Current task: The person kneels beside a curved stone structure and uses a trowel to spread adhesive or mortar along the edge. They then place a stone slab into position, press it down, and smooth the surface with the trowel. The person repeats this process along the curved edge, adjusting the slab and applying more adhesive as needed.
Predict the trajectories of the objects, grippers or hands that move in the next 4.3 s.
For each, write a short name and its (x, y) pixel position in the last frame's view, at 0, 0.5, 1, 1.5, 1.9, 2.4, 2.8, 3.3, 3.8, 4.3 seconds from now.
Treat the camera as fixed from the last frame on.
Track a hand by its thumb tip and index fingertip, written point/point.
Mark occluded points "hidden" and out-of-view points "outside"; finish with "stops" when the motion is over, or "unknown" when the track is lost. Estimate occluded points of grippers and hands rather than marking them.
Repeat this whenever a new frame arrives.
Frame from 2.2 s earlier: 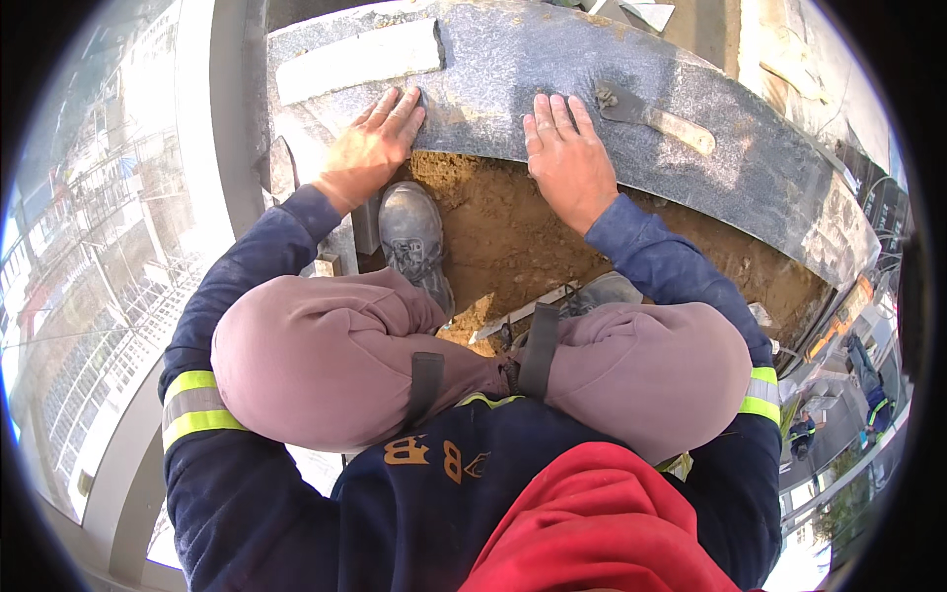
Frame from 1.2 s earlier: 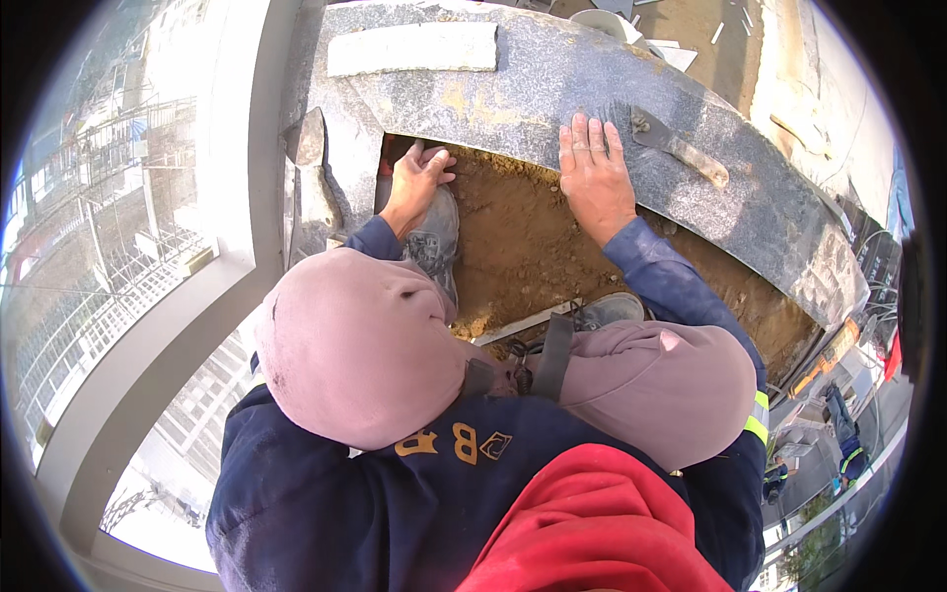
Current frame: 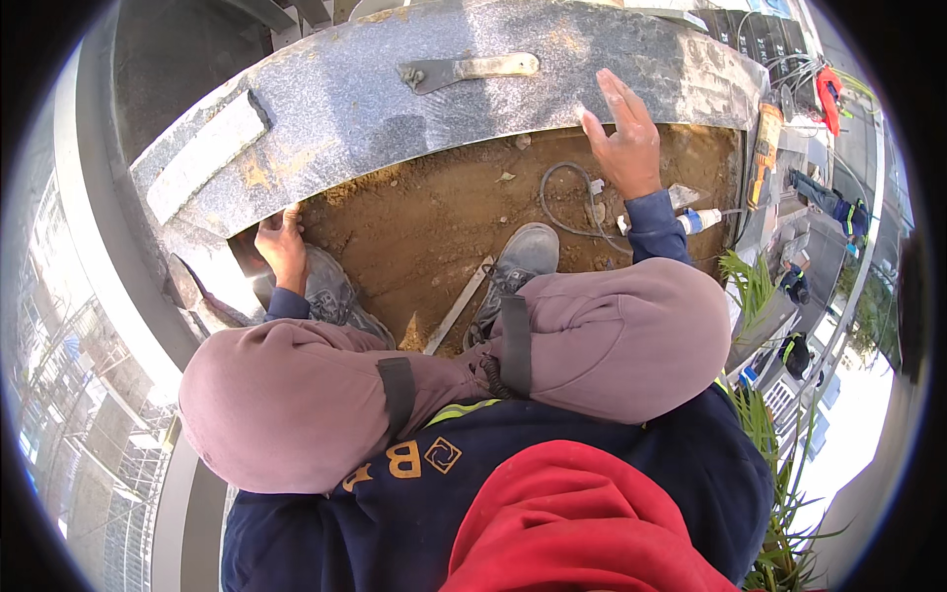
left hand: (292, 202)/(289, 208) (277, 212)/(277, 210) (270, 220)/(281, 223) (248, 219)/(260, 216) stops
right hand: (583, 113)/(599, 74) (520, 143)/(514, 105) (526, 138)/(516, 109) (514, 160)/(515, 119) (614, 124)/(636, 111) (591, 124)/(584, 103) (600, 133)/(577, 116) (704, 140)/(661, 120) (693, 123)/(661, 113) (663, 106)/(663, 119)

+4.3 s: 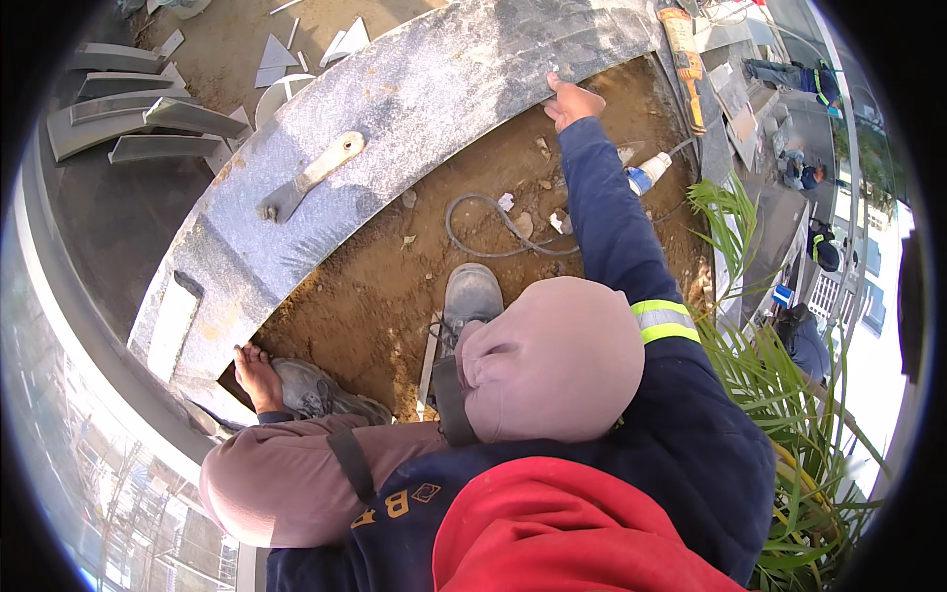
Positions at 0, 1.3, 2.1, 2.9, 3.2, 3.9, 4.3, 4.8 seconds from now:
narrow putty knife with pale wooden handle: (308, 178) (308, 178) (308, 178) (308, 178) (308, 178) (308, 178) (302, 179) (265, 44)
wide triangular-blade scraper: (212, 420) (212, 420) (212, 420) (212, 420) (212, 420) (206, 442) (202, 447) (61, 287)
left hand: (234, 352)/(241, 346) (235, 343)/(246, 343) (225, 356)/(237, 350) (221, 348)/(232, 338) (227, 348)/(240, 340) (248, 423)/(226, 438) (246, 432)/(242, 444) (169, 235)/(164, 190)
right hand: (546, 76)/(557, 87) (576, 68)/(579, 78) (559, 78)/(560, 91) (545, 80)/(550, 92) (547, 89)/(554, 96) (348, 167)/(329, 135) (336, 174)/(320, 153) (257, 93)/(257, 80)

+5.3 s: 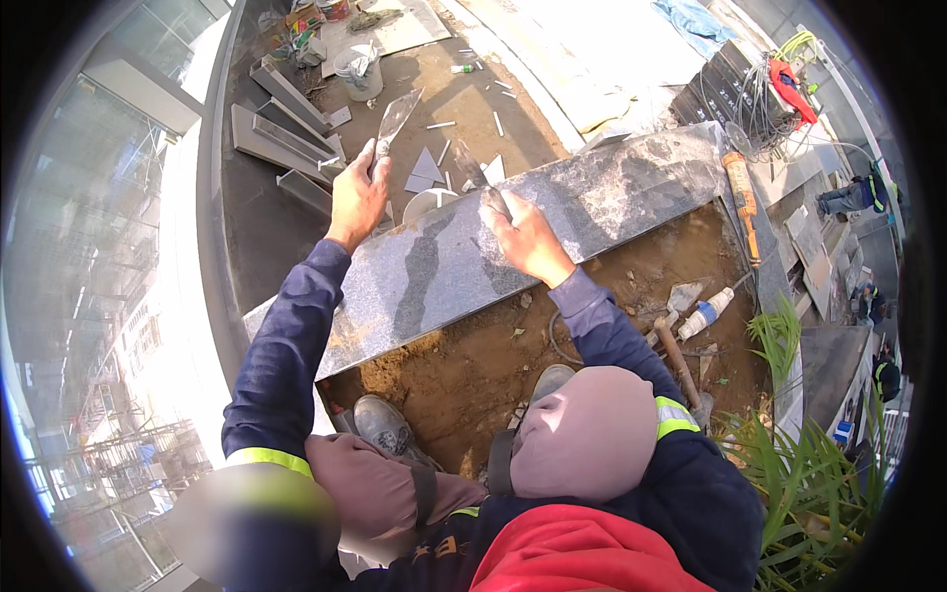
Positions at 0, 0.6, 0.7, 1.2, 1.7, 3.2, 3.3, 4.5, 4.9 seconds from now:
narrow putty knife with pale wooden handle: (481, 181) (519, 215) (521, 243) (485, 268) (438, 232) (515, 142) (514, 143) (460, 246) (416, 233)
wide triangular-blade scraper: (388, 133) (425, 253) (439, 271) (433, 271) (418, 268) (389, 267) (393, 262) (427, 277) (432, 223)
left hand: (386, 159)/(371, 141) (432, 273)/(428, 282) (443, 289)/(437, 298) (436, 302)/(428, 306) (441, 296)/(425, 305) (407, 290)/(393, 280) (408, 286)/(393, 276) (443, 298)/(427, 296) (444, 262)/(450, 274)
right hand: (487, 209)/(494, 199) (520, 224)/(520, 203) (528, 255)/(526, 236) (503, 282)/(497, 267) (457, 235)/(448, 224) (539, 158)/(545, 152) (536, 162)/(541, 153) (468, 260)/(473, 255) (440, 247)/(432, 236)

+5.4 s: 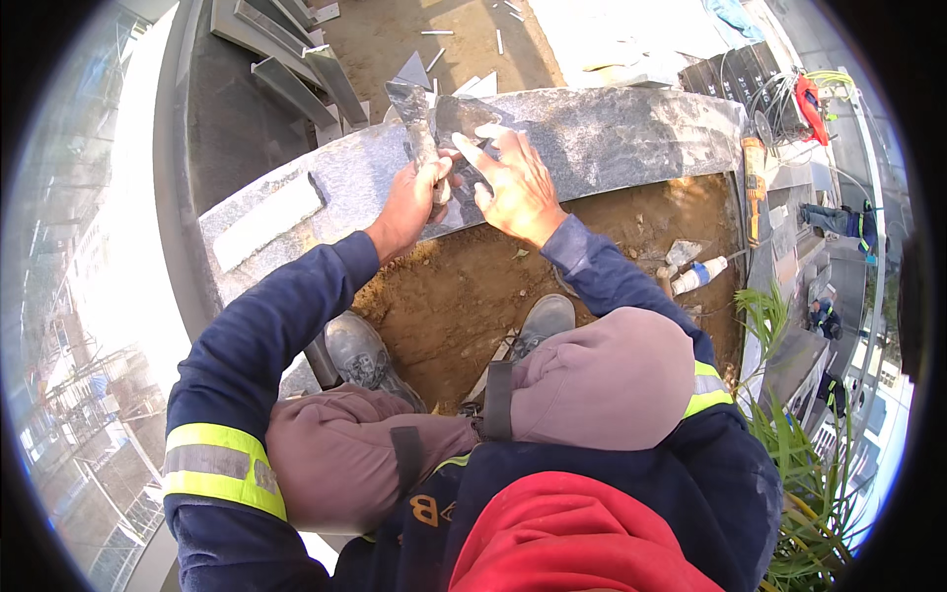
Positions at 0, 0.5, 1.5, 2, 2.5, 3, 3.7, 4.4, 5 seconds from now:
narrow putty knife with pale wooden handle: (422, 136) (445, 160) (446, 188) (451, 182) (449, 181) (446, 179) (447, 175) (448, 176) (450, 186)
wide triangular-blade scraper: (466, 133) (574, 167) (469, 200) (472, 193) (463, 188) (462, 178) (467, 158) (492, 180) (473, 193)
left hand: (449, 165)/(459, 163) (452, 172)/(458, 196) (455, 193)/(436, 237) (451, 191)/(433, 232) (453, 193)/(434, 234) (454, 194)/(436, 230) (449, 190)/(425, 215) (421, 203)/(431, 168) (427, 212)/(436, 174)
right hand: (483, 183)/(464, 144) (572, 167)/(568, 152) (475, 206)/(461, 180) (477, 193)/(463, 173) (469, 189)/(463, 169) (463, 184)/(457, 160) (483, 161)/(473, 143) (500, 194)/(488, 169) (478, 199)/(464, 177)

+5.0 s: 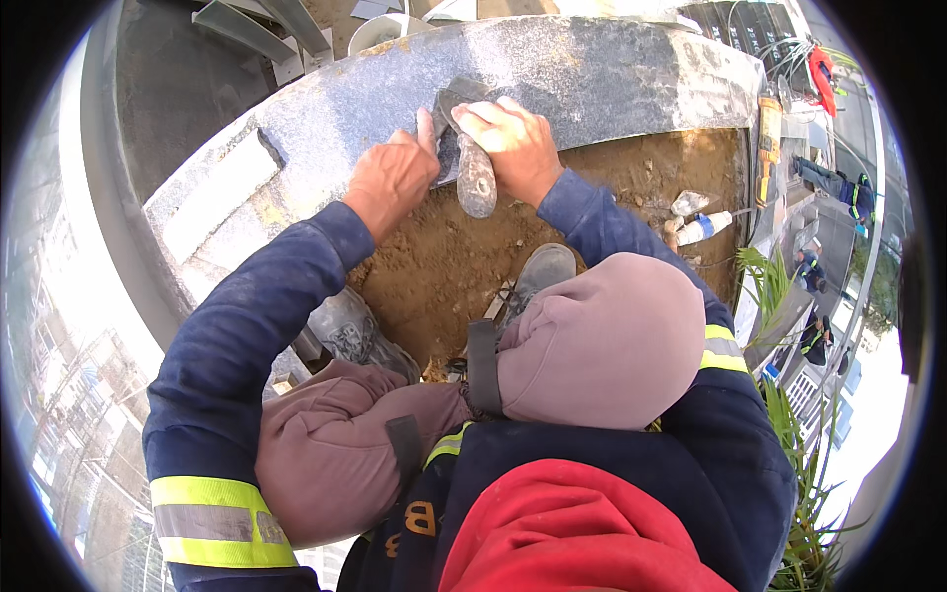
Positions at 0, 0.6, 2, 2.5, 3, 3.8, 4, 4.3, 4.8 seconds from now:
narrow putty knife with pale wooden handle: (438, 126) (445, 126) (431, 126) (436, 123) (430, 118) (416, 92) (430, 99) (430, 106) (426, 126)
wide triangular-blade scraper: (468, 138) (480, 143) (450, 119) (457, 137) (458, 116) (460, 144) (507, 107) (535, 98) (472, 138)
left hand: (409, 158)/(419, 112) (409, 160)/(419, 114) (403, 164)/(410, 118) (418, 149)/(410, 117) (411, 147)/(411, 117) (405, 125)/(392, 104) (392, 131)/(394, 109) (390, 138)/(397, 114) (404, 157)/(402, 117)
right hand: (474, 144)/(457, 118) (484, 137)/(470, 112) (461, 126)/(445, 100) (459, 150)/(448, 116) (470, 134)/(452, 108) (470, 138)/(451, 107) (490, 122)/(482, 92) (517, 111)/(517, 80) (477, 141)/(460, 121)

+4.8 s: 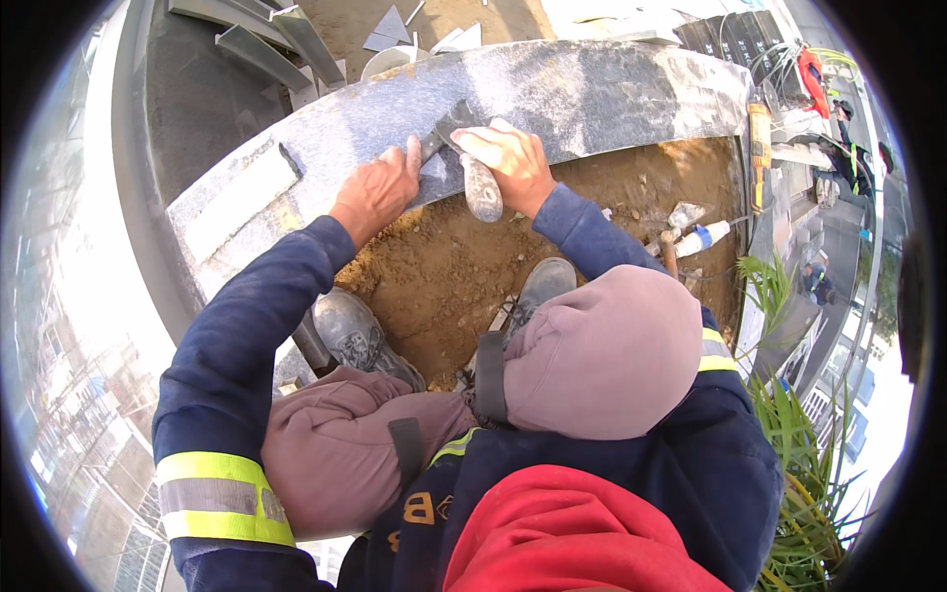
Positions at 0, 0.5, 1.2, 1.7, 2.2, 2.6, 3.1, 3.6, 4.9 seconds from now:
narrow putty knife with pale wooden handle: (428, 147) (430, 151) (394, 118) (464, 129) (457, 83) (450, 42) outside (471, 14) (565, 56)
wide triangular-blade scraper: (468, 154) (450, 173) (558, 32) (479, 77) (479, 72) (397, 35) (376, 34) (385, 36) (407, 27)
left hand: (408, 175)/(406, 139) (402, 177)/(411, 141) (375, 146)/(367, 127) (503, 130)/(495, 130) (477, 119)/(484, 113) (411, 77)/(397, 66) (398, 71)/(377, 64) (399, 77)/(378, 67) (395, 68)/(368, 50)
right hand: (473, 157)/(456, 139) (457, 159)/(444, 136) (531, 39)/(533, 34) (477, 90)/(465, 58) (475, 92)/(451, 86) (487, 75)/(479, 35) (512, 12)/outside (459, 30)/outside (552, 73)/(552, 38)

